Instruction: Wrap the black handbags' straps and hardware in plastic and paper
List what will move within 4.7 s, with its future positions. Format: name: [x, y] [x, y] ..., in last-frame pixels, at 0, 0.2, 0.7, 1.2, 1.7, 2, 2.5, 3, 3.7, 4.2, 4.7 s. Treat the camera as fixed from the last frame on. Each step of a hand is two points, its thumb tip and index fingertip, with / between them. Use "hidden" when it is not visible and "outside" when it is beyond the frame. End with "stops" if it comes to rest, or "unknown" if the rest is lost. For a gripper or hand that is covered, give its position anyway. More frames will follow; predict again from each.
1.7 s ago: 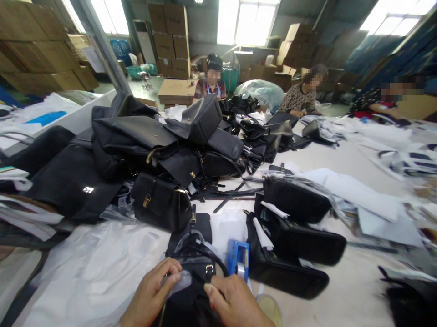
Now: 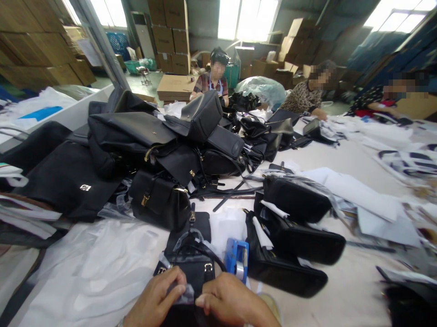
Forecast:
black handbag with gold zipper and buckled straps: [188, 282] [188, 279] [188, 282] [187, 280] [187, 281] [186, 282] [176, 290] [169, 299] hidden hidden [156, 302]
short clear plastic strap sleeve: [184, 294] [183, 300] [182, 291] [182, 291] [178, 295] [178, 298] [165, 225] [188, 230] [147, 245] stops
short clear plastic strap sleeve: hidden hidden hidden hidden hidden hidden hidden hidden hidden [98, 305] [92, 324]
left hand: [186, 284]/[184, 293] [188, 286]/[184, 297] [183, 278]/[182, 289] [179, 276]/[180, 286] [179, 279]/[177, 288] [177, 279]/[176, 289] [152, 221]/[153, 225] [178, 225]/[178, 227] [99, 298]/[107, 303] outside outside
right hand: [201, 300]/[206, 316] [192, 301]/[197, 314] [191, 290]/[191, 290] [187, 295]/[187, 291] [181, 300]/[181, 286] [183, 296]/[182, 296] [170, 282]/[172, 283] [164, 298]/[168, 294] unknown

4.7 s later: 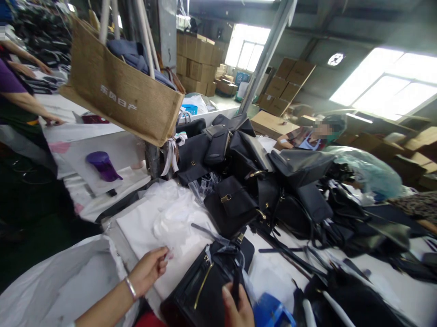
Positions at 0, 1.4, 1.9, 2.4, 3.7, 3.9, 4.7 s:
black handbag with gold zipper and buckled straps: [210, 283] [229, 294] [226, 294] [226, 294] [212, 286] [209, 289] [217, 288]
short clear plastic strap sleeve: [166, 253] [221, 285] [220, 277] [216, 283] [195, 261] [196, 260] [207, 270]
left hand: [170, 249]/[167, 251] [234, 284]/[225, 283] [234, 276]/[226, 280] [231, 280]/[227, 284] [205, 252]/[198, 257] [205, 251]/[200, 256] [215, 262]/[216, 269]
right hand: [225, 289]/[223, 292] [249, 280]/[244, 281] outside outside [224, 240]/[224, 252] [216, 241]/[218, 242] [242, 279]/[235, 274]

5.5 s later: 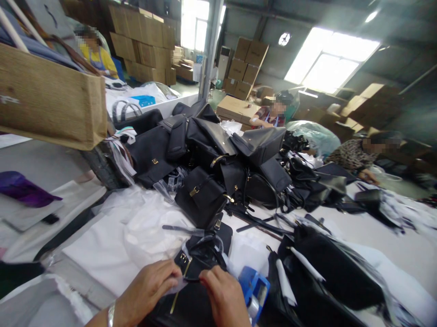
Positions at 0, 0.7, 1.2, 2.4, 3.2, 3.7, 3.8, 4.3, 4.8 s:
black handbag with gold zipper and buckled straps: [191, 289] [196, 280] [196, 279] [199, 263] [200, 257] [201, 259] [200, 261] [203, 253] [202, 257]
short clear plastic strap sleeve: [174, 284] [172, 290] [180, 277] [200, 227] [200, 235] [196, 246] [195, 248] [194, 250] [188, 262]
left hand: [178, 279]/[180, 284] [182, 282]/[176, 290] [188, 276]/[184, 285] [201, 221]/[202, 225] [203, 231]/[204, 233] unknown
right hand: [206, 282]/[199, 282] [195, 295]/[192, 286] [186, 290]/[185, 274] [210, 232]/[210, 229] [209, 234]/[208, 231] [209, 246]/[207, 239] [208, 248]/[205, 241] [204, 250]/[201, 242] [199, 262]/[197, 253]

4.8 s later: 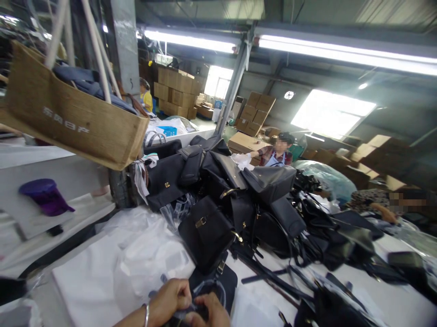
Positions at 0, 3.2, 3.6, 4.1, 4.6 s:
black handbag with gold zipper and buckled straps: [198, 311] outside outside outside outside
left hand: [188, 304]/[189, 305] outside outside outside outside
right hand: [195, 317]/[195, 303] outside outside outside outside

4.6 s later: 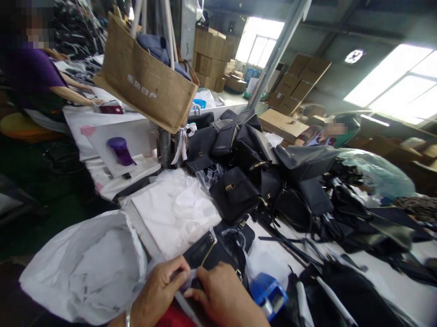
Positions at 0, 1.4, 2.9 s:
black handbag with gold zipper and buckled straps: [215, 259] [215, 276] [225, 261]
long translucent plastic sleeve: [184, 291] outside [185, 287]
left hand: [189, 270]/[188, 282] [191, 305]/[191, 319] [188, 279]/[185, 289]
right hand: [189, 292]/[200, 282] [203, 323]/[197, 313] [216, 288]/[213, 299]

